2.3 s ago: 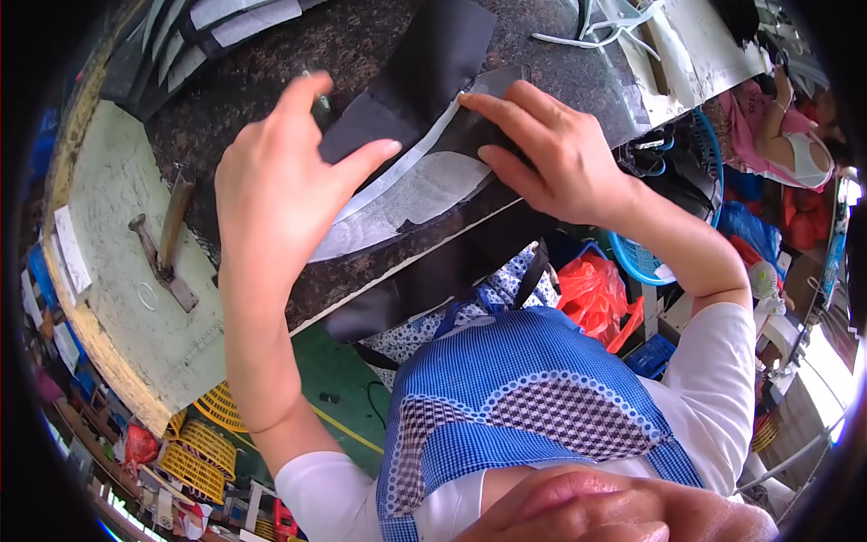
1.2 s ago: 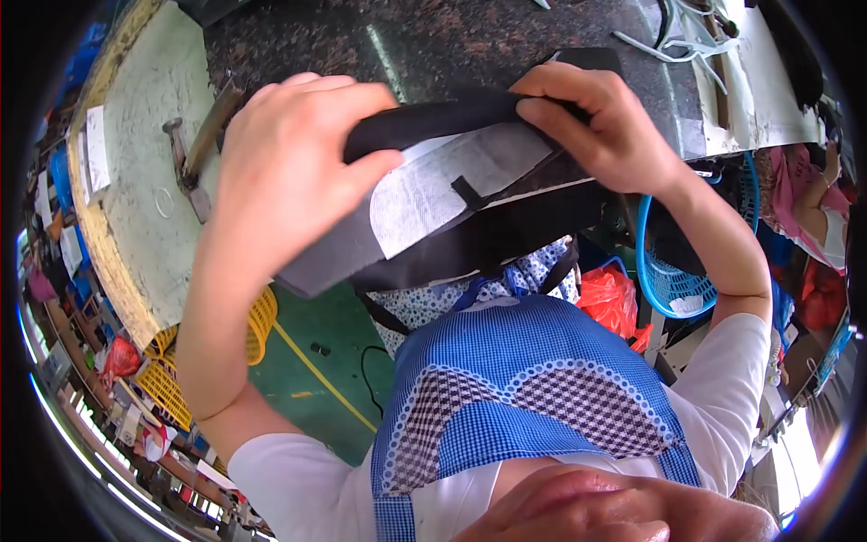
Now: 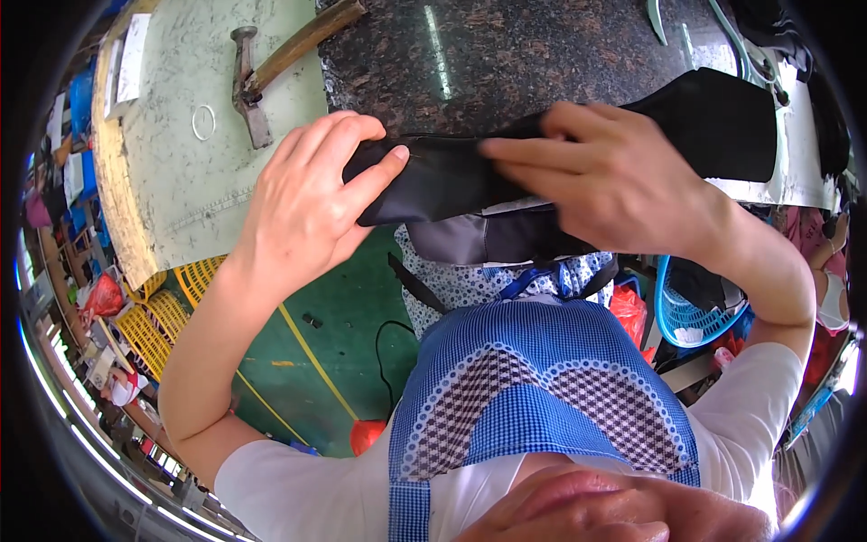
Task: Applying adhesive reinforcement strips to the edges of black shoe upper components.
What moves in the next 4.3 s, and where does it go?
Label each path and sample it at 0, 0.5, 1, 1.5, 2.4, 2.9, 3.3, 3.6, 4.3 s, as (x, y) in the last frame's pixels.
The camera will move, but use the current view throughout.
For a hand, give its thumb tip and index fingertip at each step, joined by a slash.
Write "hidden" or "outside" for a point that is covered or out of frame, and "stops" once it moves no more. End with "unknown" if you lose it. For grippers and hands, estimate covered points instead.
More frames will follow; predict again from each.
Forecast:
black shoe upper: (522, 169) (535, 183) (541, 187) (545, 176) (585, 228) stops
black shoe upper: hidden hidden hidden outside hidden (556, 99) (544, 112) (542, 107) (556, 113)
white reinforcement strip: hidden hidden hidden hidden (714, 7) (802, 176) (659, 138) (520, 157) (574, 123)
left hand: (351, 207)/(402, 154) (474, 225)/(503, 166) (497, 218)/(535, 198) (525, 200)/(520, 187) unknown
right hand: (566, 205)/(525, 170) (566, 230)/(570, 213) (571, 234)/(563, 208) (556, 226)/(565, 214) (720, 23)/(727, 16) unknown

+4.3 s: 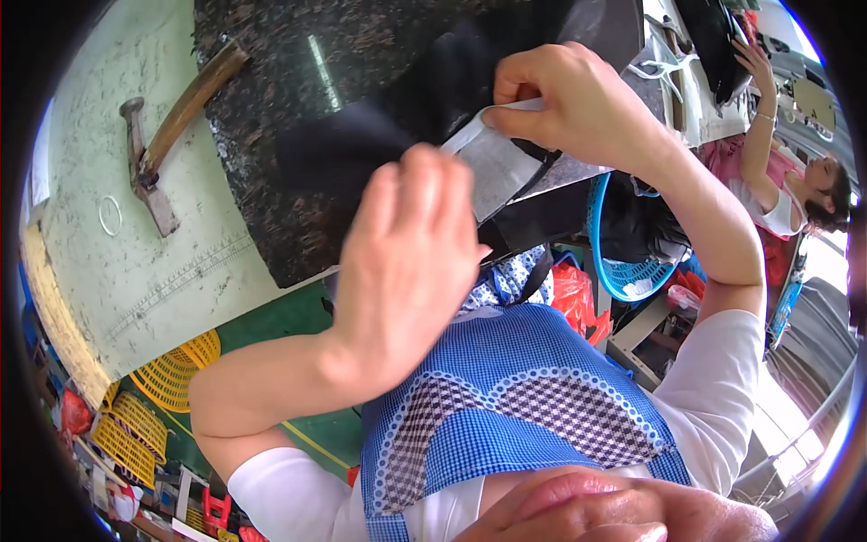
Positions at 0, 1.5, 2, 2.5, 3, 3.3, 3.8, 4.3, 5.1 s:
black shoe upper: (454, 122) (486, 116) (446, 128) (447, 142) (452, 149) (434, 156) (430, 162) (462, 128) (453, 134)
white reinforcement strip: (474, 129) (531, 72) (357, 157) (347, 145) hidden hidden hidden hidden hidden
left hand: (459, 251)/(445, 166) (540, 83)/(527, 19) (521, 158)/(516, 151) (492, 148)/(494, 155) (368, 165)/(390, 132) (339, 162)/(344, 146) (305, 257)/(316, 174) (426, 177)/(444, 141) (537, 139)/(563, 101)
right hand: (496, 119)/(514, 102) (558, 115)/(557, 66) (568, 57)/(565, 66) (574, 145)/(556, 111) (510, 186)/(519, 147) (454, 162)/(437, 130) (461, 191)/(411, 175) (589, 155)/(575, 122) (586, 111)/(578, 91)

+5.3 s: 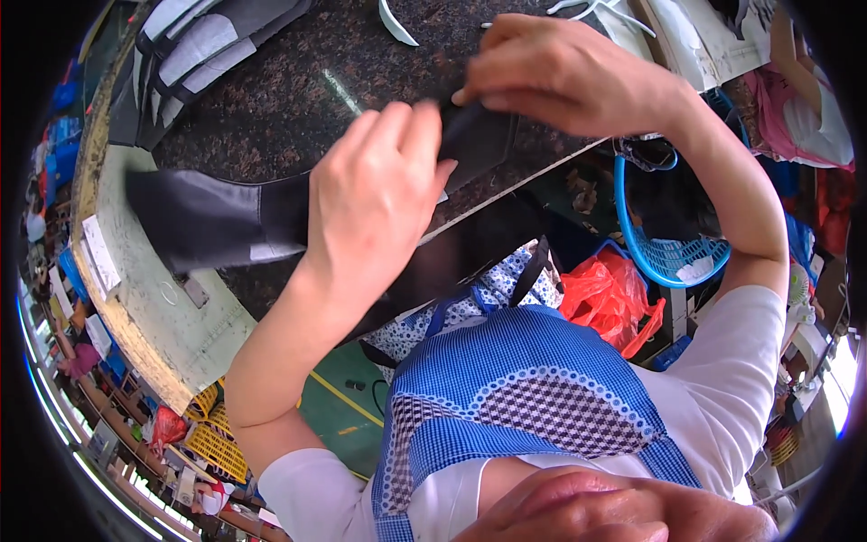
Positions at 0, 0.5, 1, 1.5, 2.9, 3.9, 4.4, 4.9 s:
black shoe upper: (318, 203) (358, 185) (364, 180) (363, 174) (412, 280) stops
black shoe upper: hidden hidden hidden hidden (353, 170) (365, 170) (371, 177) (357, 171)
white reinforcement strip: hidden hidden hidden hidden outside (369, 222) (390, 167) (370, 166)
left hand: (438, 164)/(433, 123) (316, 265)/(319, 211) (338, 255)/(339, 208) (333, 240)/(334, 210) (372, 225)/(375, 220) (365, 297)/(361, 265) (411, 253)/(400, 203) (393, 230)/(392, 180)
right hand: (498, 92)/(495, 83) (427, 201)/(410, 177) (420, 207)/(393, 196) (437, 212)/(381, 206) outside (361, 227)/(384, 202) (426, 137)/(443, 111) (456, 96)/(472, 84)

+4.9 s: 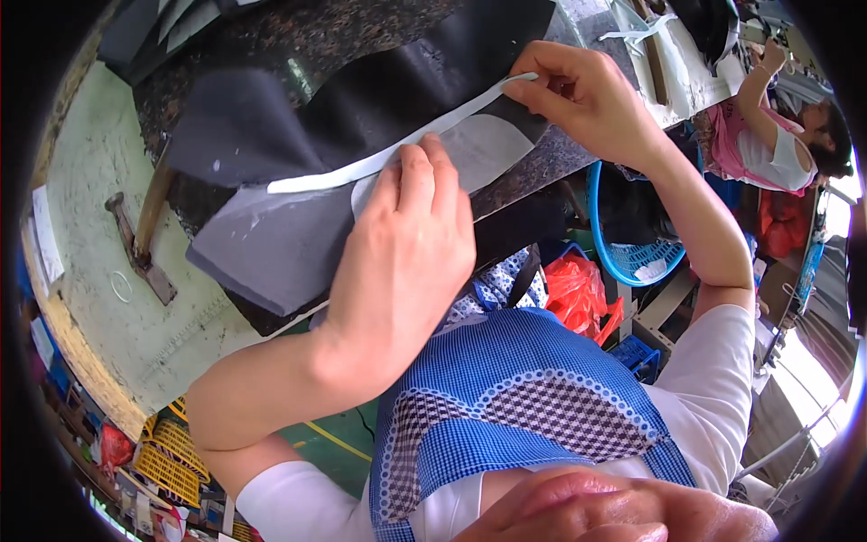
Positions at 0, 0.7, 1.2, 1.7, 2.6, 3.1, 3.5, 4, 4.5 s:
black shoe upper: (393, 149) (448, 115) (394, 166) (406, 183) (377, 212) (372, 221) (406, 173) (422, 164) (418, 158)
white reinforcement strip: (406, 146) (451, 113) (307, 204) hidden hidden hidden hidden hidden hidden
left hand: (425, 217)/(434, 164) (470, 118)/(439, 36) (472, 179)/(467, 175) (452, 191)/(450, 196) (294, 246)/(309, 214) (282, 303)/(285, 249) (384, 269)/(397, 196) (395, 258)/(430, 191) (389, 258)/(434, 190)
right hand: (510, 92)/(519, 85) (513, 125)/(506, 71) (517, 31)/(523, 56) (558, 127)/(531, 94) (418, 212)/(375, 186) (475, 223)/(422, 207) (479, 186)/(449, 166) (480, 162)/(465, 154) (464, 153)/(453, 143)

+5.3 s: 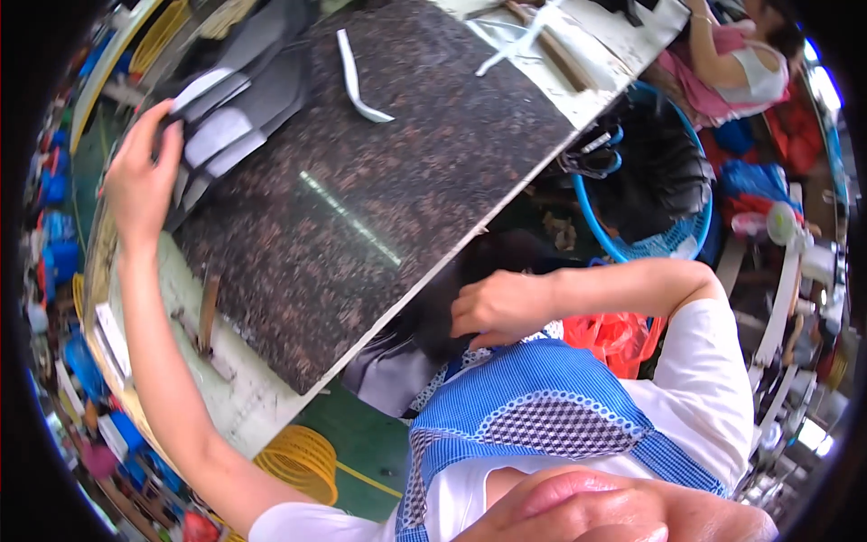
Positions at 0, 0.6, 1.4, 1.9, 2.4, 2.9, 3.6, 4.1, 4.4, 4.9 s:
black shoe upper: (433, 318) (458, 307) stops
black shoe upper: (210, 88) (365, 248) (345, 279) (340, 286) (344, 276) (334, 257) (367, 236) (363, 266) (362, 274) (341, 283)
white reinforcement strip: (518, 43) (524, 31) (371, 291) (397, 258) (386, 257) (370, 252) (392, 222) (312, 314) (301, 328) hidden
left hand: (166, 129)/(163, 103) (388, 305)/(392, 284) (406, 367)/(369, 331) (397, 349)/(359, 307) (411, 285)/(399, 242) (401, 277)/(393, 247) (369, 205)/(335, 165) (430, 266)/(422, 257) (416, 270)/(411, 277) (333, 312)/(338, 291)
right hand: (475, 342)/(468, 331) outside (362, 298)/(379, 289) (397, 247)/(414, 231) (407, 188)/(422, 169) (425, 181)/(432, 162) (449, 205)/(419, 165) (438, 151)/(449, 142) (488, 196)/(446, 188) (432, 279)/(392, 271)

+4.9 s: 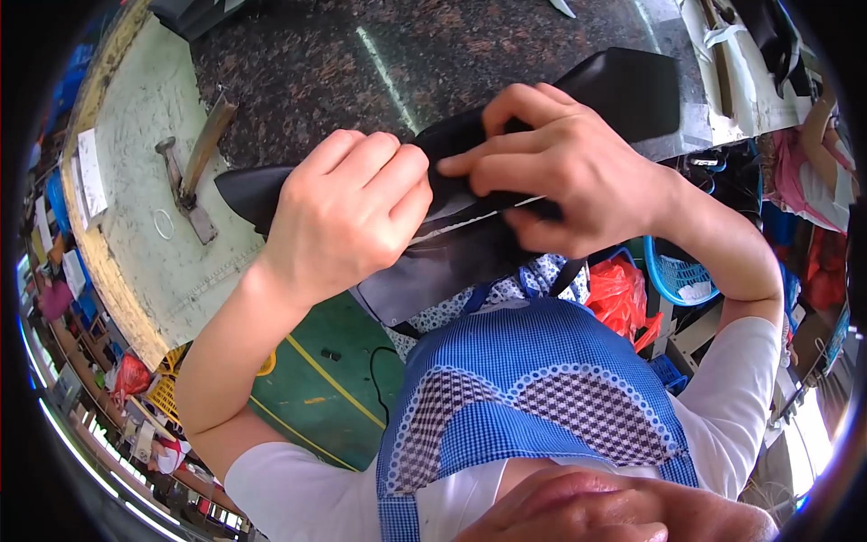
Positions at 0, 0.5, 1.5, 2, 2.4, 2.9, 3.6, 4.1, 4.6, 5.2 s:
black shoe upper: (447, 163) (411, 187) (478, 239) (491, 246) stops
black shoe upper: hidden hidden outside hidden (451, 113) (434, 135) (434, 135) (434, 135) (421, 116) (482, 127)
white reinforcement strip: hidden hidden (730, 42) (734, 22) (710, 14) outside outside outside (728, 43) (403, 186)
white reinforcement strip: hidden hidden hidden hidden outside outside outside (733, 4) hidden hidden
left hand: (389, 187)/(409, 164) (322, 208)/(356, 172) unknown
right hand: (531, 203)/(494, 172) (474, 200)/(418, 166) (514, 267)/(509, 247) (750, 11)/(744, 10) outside outside outside outside (762, 68)/(719, 69) (428, 186)/(442, 181)

